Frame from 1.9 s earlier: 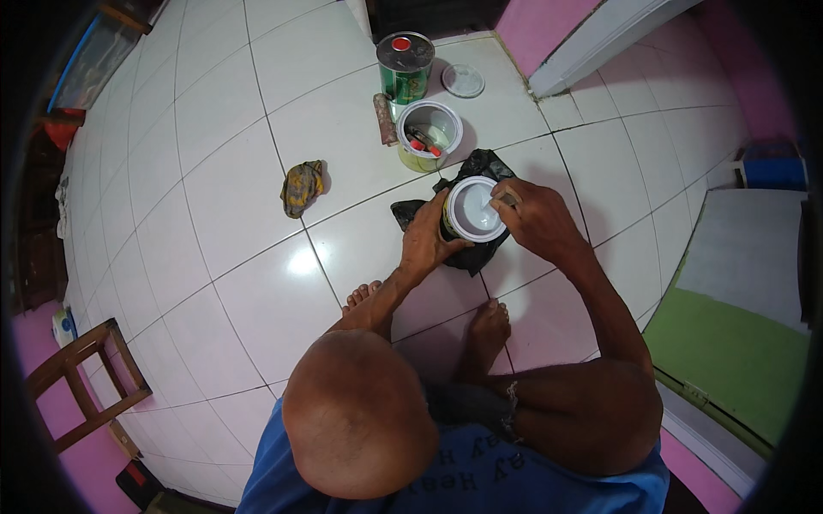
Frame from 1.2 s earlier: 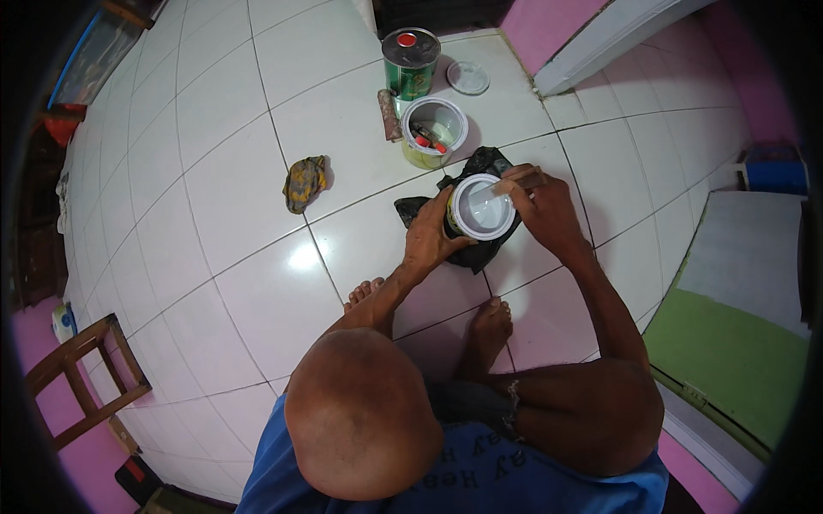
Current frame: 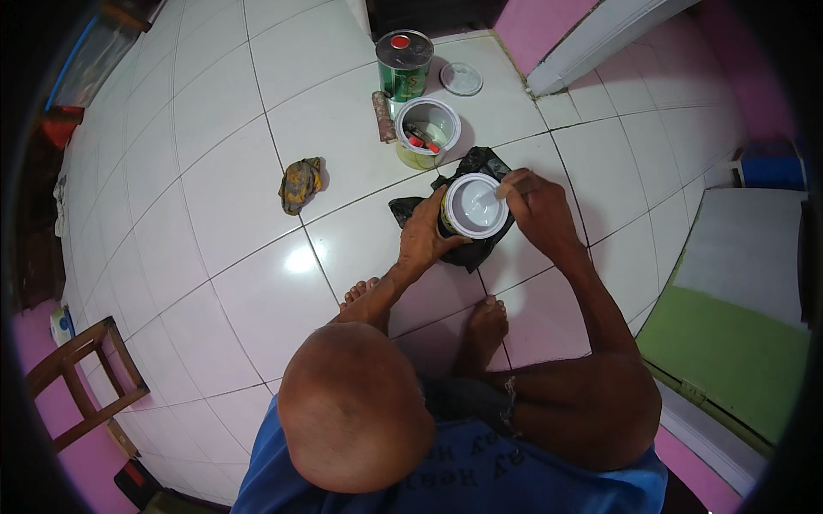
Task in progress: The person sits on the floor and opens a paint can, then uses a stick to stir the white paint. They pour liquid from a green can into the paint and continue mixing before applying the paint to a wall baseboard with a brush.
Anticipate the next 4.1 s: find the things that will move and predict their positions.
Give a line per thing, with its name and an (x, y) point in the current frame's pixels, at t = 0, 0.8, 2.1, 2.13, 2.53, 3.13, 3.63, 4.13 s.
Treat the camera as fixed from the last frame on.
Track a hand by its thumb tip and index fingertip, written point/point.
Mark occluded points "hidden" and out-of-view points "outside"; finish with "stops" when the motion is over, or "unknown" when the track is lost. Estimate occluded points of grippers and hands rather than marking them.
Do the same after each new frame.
right hand: (504, 191)/(504, 189) (511, 192)/(506, 188) (502, 207)/(503, 199) (502, 211)/(503, 203) (500, 204)/(504, 195) (496, 213)/(494, 207) (495, 213)/(494, 206) (492, 208)/(492, 199)

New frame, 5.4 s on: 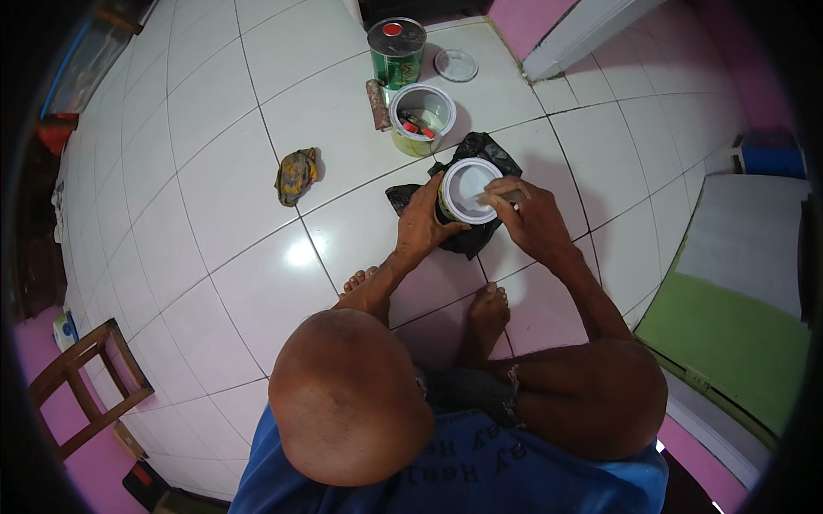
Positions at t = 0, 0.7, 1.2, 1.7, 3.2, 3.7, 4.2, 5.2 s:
flat wooden stirring stick: (496, 198) (504, 183) (501, 190) (494, 200) (570, 175) (570, 178) (540, 176) (477, 166)
right hand: (495, 201)/(492, 191) (504, 184)/(506, 180) (503, 194)/(502, 187) (492, 207)/(492, 199) (599, 171)/(590, 165) (590, 175)/(585, 165) (557, 175)/(550, 167) (446, 116)/(441, 111)

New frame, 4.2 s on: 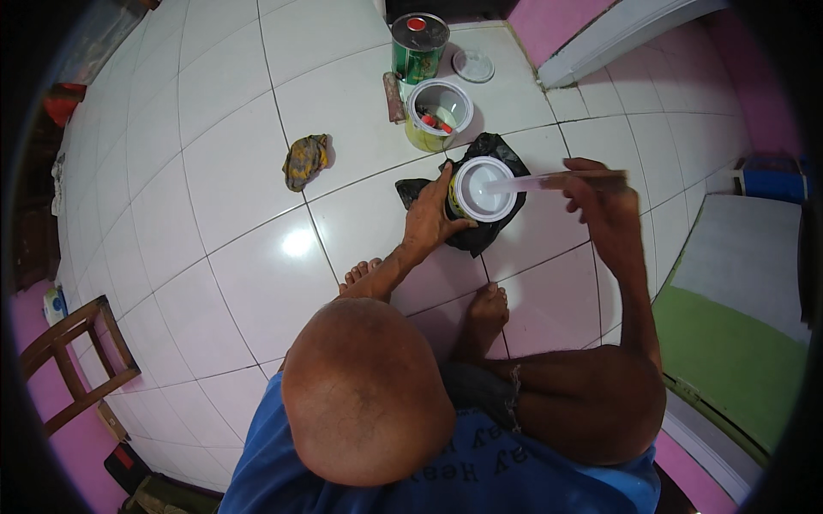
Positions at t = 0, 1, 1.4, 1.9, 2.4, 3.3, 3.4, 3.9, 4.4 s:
flat wooden stirring stick: (556, 181) (484, 141) stops
wide white-bristled paintbrush with red-tipped yellow handle: (430, 121) (435, 123) (434, 101) (460, 93) (458, 110) (473, 133) (474, 132) (468, 119) (461, 138)
stained paintbrush with red-tipped brown handle: (440, 122) (448, 117) (448, 103) (458, 102) (468, 102) stops
left hand: (473, 228)/(446, 164) (436, 129)/(433, 114) (431, 101)/(430, 88) (440, 167)/(398, 98) (461, 154)/(430, 98) stops
right hand: (573, 180)/(566, 172) (468, 115)/(463, 110) (457, 107)/(457, 91) (457, 87)/(467, 98) (465, 118)/(466, 107) (483, 141)/(481, 128) (487, 139)/(483, 127) (495, 145)/(475, 129) (489, 155)/(475, 156)

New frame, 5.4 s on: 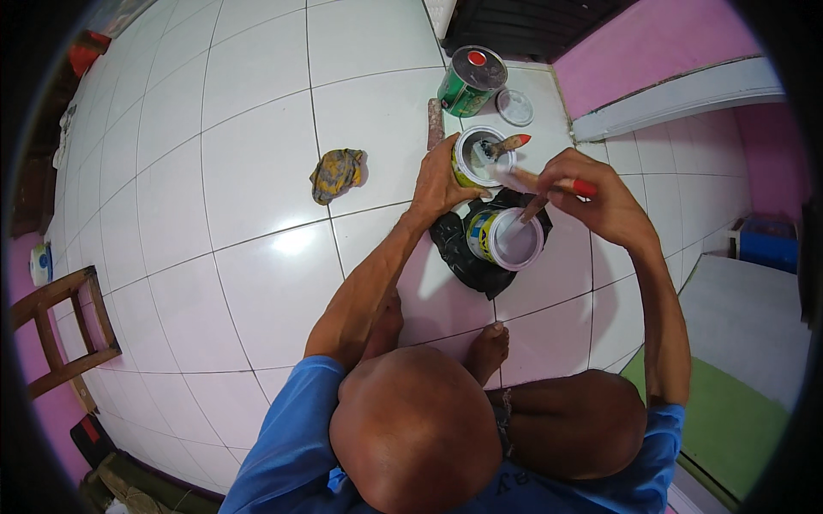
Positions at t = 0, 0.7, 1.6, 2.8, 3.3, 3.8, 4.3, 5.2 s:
wide white-bristled paintbrush with red-tipped yellow handle: (532, 181) (519, 195) (502, 178) (528, 185) (501, 178) (513, 196) (503, 188) (531, 172)
right hand: (552, 198)/(543, 185) (520, 206)/(527, 191) (506, 211)/(504, 192) (542, 220)/(532, 201) (509, 211)/(502, 199) (533, 220)/(517, 206) (512, 201)/(508, 192) (554, 186)/(547, 173)

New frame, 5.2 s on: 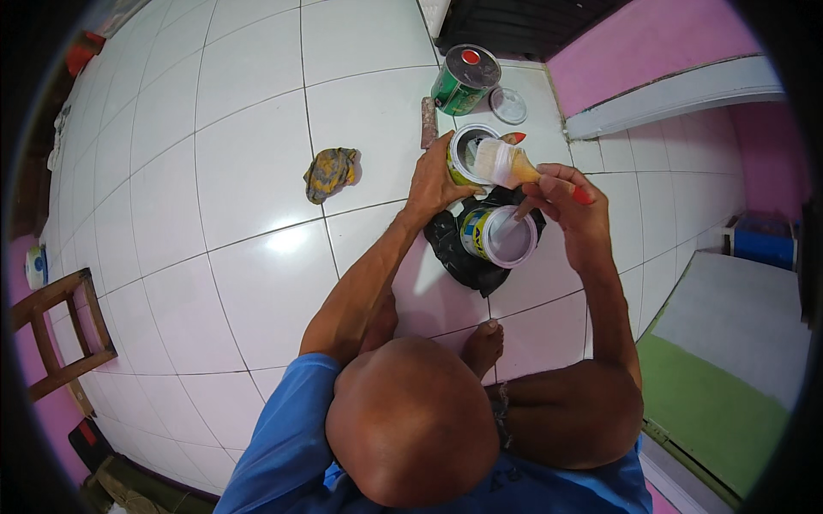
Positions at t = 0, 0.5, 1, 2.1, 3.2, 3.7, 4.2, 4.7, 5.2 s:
flat wooden stirring stick: (526, 208) (526, 208) (526, 208) (526, 208) (526, 208) (539, 215) (527, 213) (516, 196) (503, 188)
wide white-bristled paintbrush with red-tipped yellow handle: (522, 170) (506, 177) (517, 192) (579, 245) (567, 279) (565, 276) (562, 280) (541, 263) (532, 267)
left hand: (483, 194)/(455, 133) (476, 189)/(451, 132) (479, 190)/(451, 133) (456, 188)/(431, 137) (493, 219)/(484, 193) (552, 215)/(536, 210) (532, 202)/(525, 197) (525, 177)/(512, 178) (506, 150)/(494, 152)
right hand: (546, 183)/(539, 171) (512, 195)/(523, 174) (529, 199)/(534, 195) (608, 268)/(598, 252) (583, 307)/(579, 290) (583, 306)/(576, 287) (578, 303)/(573, 288) (564, 286)/(559, 271) (550, 285)/(544, 273)

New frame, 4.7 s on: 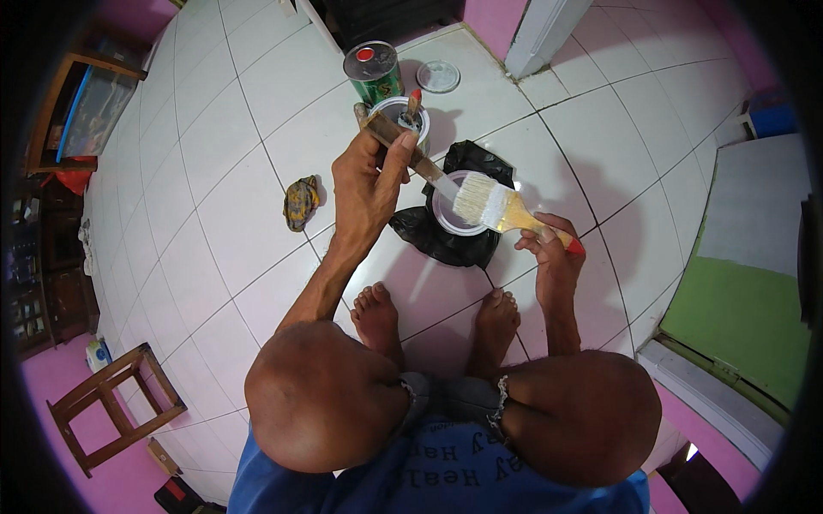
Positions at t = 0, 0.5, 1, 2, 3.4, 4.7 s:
flat wooden stirring stick: (414, 157) (396, 156) (392, 158) (391, 185) (389, 203) (375, 184)
left hand: (408, 135)/(410, 142) (371, 122)/(376, 129) (366, 134)/(375, 134) (354, 172)/(368, 164) (349, 199)/(367, 196) (308, 170)/(325, 172)
right hand: (546, 230)/(538, 216) (536, 234)/(528, 224) (554, 232)/(548, 222) (549, 236)/(546, 218) (524, 243)/(523, 222) (531, 239)/(527, 223)

